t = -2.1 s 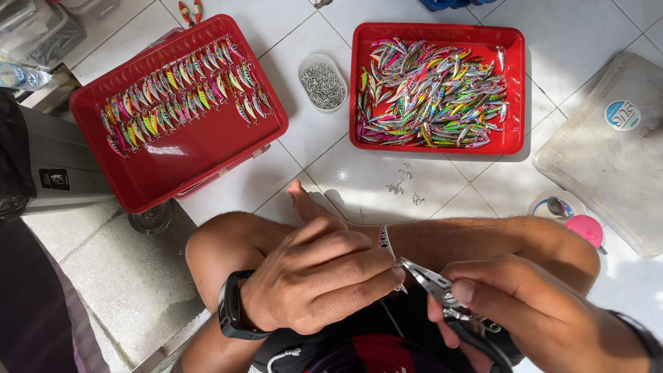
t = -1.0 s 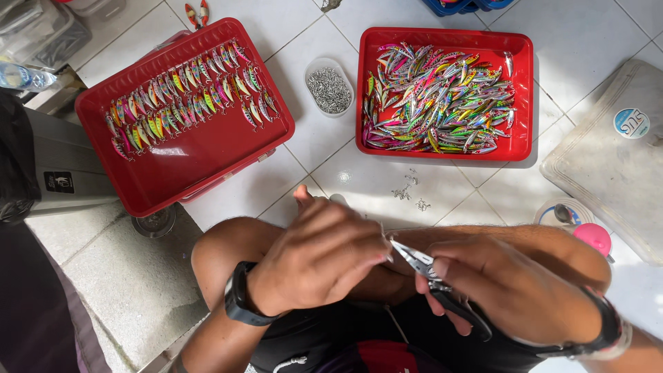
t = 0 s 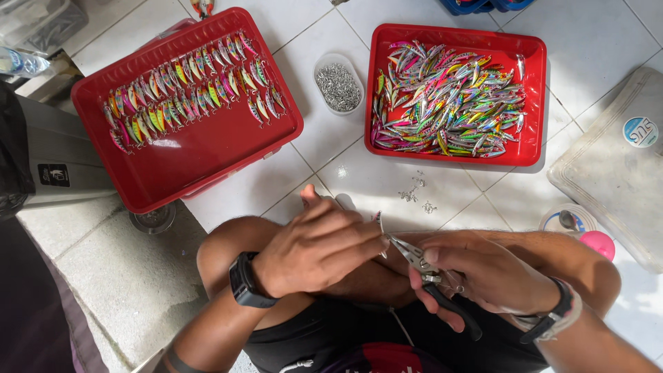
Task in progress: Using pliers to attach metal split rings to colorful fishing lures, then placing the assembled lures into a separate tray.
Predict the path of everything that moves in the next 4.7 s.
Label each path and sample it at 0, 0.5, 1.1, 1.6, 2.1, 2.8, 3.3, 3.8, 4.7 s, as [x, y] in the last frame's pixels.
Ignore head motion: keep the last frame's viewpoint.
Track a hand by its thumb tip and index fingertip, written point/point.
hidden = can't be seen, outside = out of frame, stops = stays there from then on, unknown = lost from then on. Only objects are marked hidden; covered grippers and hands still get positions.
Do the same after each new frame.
metal pliers with black handles: [429, 271] [443, 180] [417, 174] [423, 178] [460, 225] [488, 272] [517, 323] [548, 345] [525, 348]
pink and silver striped lure: [380, 230] [330, 212] [326, 242] [348, 232] [375, 266] [400, 313] [422, 346] [438, 364] [436, 348]
treble hook with split ring: [385, 237] [337, 215] hidden hidden hidden hidden hidden hidden hidden
treble hook with split ring: hidden hidden hidden hidden [423, 238] [447, 285] [470, 313] [497, 330] [512, 307]
left hand: [370, 253]/[381, 250] [328, 226]/[302, 185] [324, 236]/[289, 203] [352, 242]/[356, 231] [420, 261]/[410, 258] [443, 296]/[445, 299] [469, 327]/[470, 329] [495, 350]/[494, 346] [498, 319]/[497, 318]
right hand: [424, 263]/[414, 294] [436, 189]/[441, 192] [420, 184]/[422, 178] [423, 187]/[426, 186] [433, 242]/[425, 243] [458, 294]/[450, 288] [477, 321]/[480, 309] [499, 340]/[504, 332] outside/[486, 359]

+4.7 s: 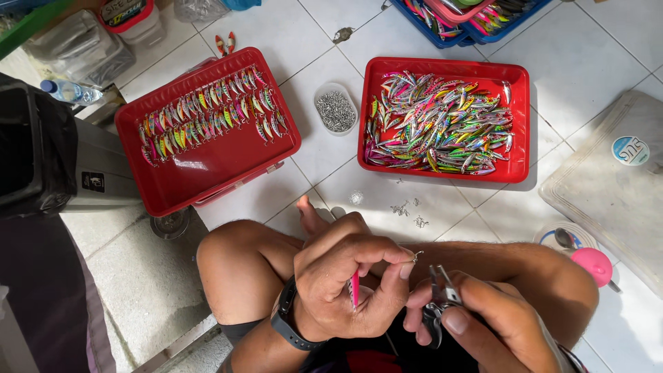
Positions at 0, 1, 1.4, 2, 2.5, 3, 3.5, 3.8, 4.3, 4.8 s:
metal pliers with black handles: [439, 300] [433, 307] [436, 308] [439, 312] [439, 311] [452, 288] [448, 272] [441, 271] [441, 269] [432, 261]
pink and silver striped lure: [354, 288] [359, 307] [363, 309] [365, 311] [366, 312] [377, 272] [405, 257] [400, 255] [399, 256] [399, 250]
treble hook with split ring: [416, 256] [418, 260] [418, 258] [419, 261] [423, 262] [438, 248] [434, 239] [429, 238] [426, 238] [424, 229]
left hand: [405, 266]/[405, 265] [401, 274]/[402, 272] [403, 274]/[405, 272] [404, 276]/[406, 275] [404, 275]/[408, 276] [363, 283]/[410, 235] [404, 268]/[411, 252] [399, 264]/[410, 250] [397, 263]/[409, 252] [400, 260]/[404, 245]
right hand: [446, 317]/[414, 316] [437, 321]/[414, 341] [435, 321]/[418, 348] [441, 326]/[420, 349] [441, 325]/[421, 349] [451, 298]/[433, 310] [452, 281]/[432, 274] [441, 282]/[427, 283] [444, 283]/[443, 290] [434, 279]/[430, 298]

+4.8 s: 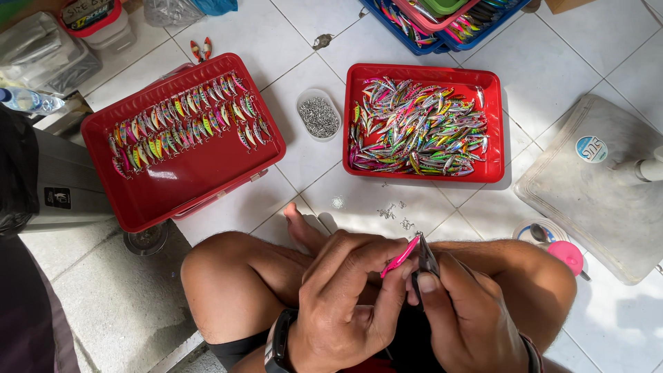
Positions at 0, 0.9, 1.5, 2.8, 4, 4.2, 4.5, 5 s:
metal pliers with black handles: [427, 264] [442, 296] [424, 283] [402, 274] [361, 233] [372, 242] [381, 239] [394, 242]
pink and silver striped lure: [401, 256] [372, 268] [369, 265] hidden [224, 162] [226, 152] [228, 151] [239, 141]
treble hook with split ring: [417, 232] [404, 265] [390, 257] [354, 246] hidden hidden hidden hidden
left hand: [402, 266]/[406, 251] [372, 307]/[392, 275] [376, 305]/[388, 273] [320, 280]/[349, 254] [219, 169]/[227, 168] [225, 159]/[233, 157] [226, 168]/[235, 164] [236, 151]/[239, 147]
right hand: [431, 282]/[427, 300] [444, 315]/[424, 306] [441, 310]/[445, 313] [405, 288]/[410, 317] [360, 238]/[352, 253] [371, 245]/[367, 262] [376, 249]/[372, 259] [392, 251]/[382, 260]

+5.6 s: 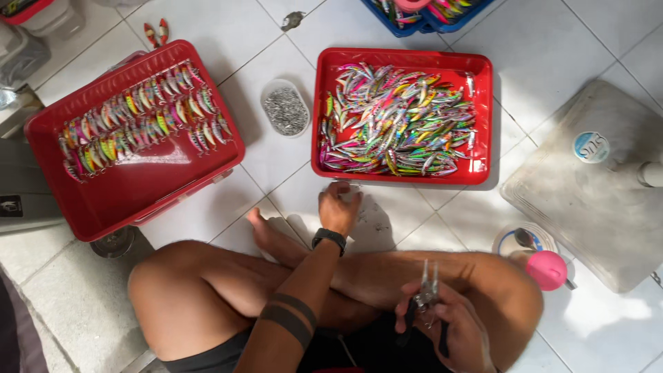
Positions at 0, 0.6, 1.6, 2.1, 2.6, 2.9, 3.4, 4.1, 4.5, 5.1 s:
metal pliers with black handles: [427, 296] [444, 302] [404, 324] [395, 324] [374, 353] [363, 361] [370, 368] outside outside outside
treble hook with split ring: hidden [361, 200] [350, 285] [344, 296] [337, 310] [337, 335] [351, 337] [351, 348] [352, 352] [359, 345]
left hand: [359, 198]/[350, 193] [358, 207]/[364, 202] [345, 291]/[355, 288] [322, 292]/[332, 295] [334, 320]/[326, 315] [330, 344]/[330, 333] [339, 357]/[335, 346] [339, 363]/[333, 358] outside/[334, 366] outside
right hand: [433, 315]/[407, 294] [456, 316]/[419, 294] [411, 359]/[380, 322] [402, 362]/[372, 325] outside/[351, 351] outside/[341, 357] outside/[351, 367] outside outside outside

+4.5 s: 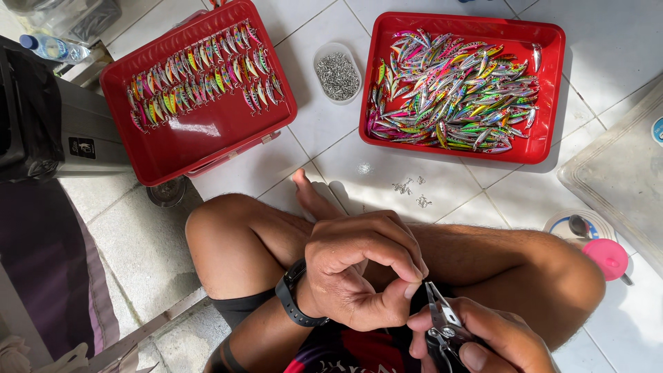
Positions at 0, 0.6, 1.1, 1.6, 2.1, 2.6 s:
metal pliers with black handles: [444, 326] [449, 327] [469, 300] [517, 264] [555, 257] [518, 263]
treble hook with split ring: [426, 281] [430, 279] [446, 248] [515, 225] [555, 213] [517, 220]
yellow and orange lure: hidden hidden hidden hidden [467, 107] [474, 190]
left hand: [419, 288]/[417, 282] [424, 301]/[425, 293] [428, 237]/[428, 224] [444, 139]/[442, 140] [461, 123]/[467, 115] [477, 214]/[460, 169]
right hand: [462, 351]/[416, 331] [464, 341]/[428, 343] [481, 316]/[445, 327] [521, 283]/[493, 280] [561, 281]/[523, 268] [524, 287]/[485, 272]

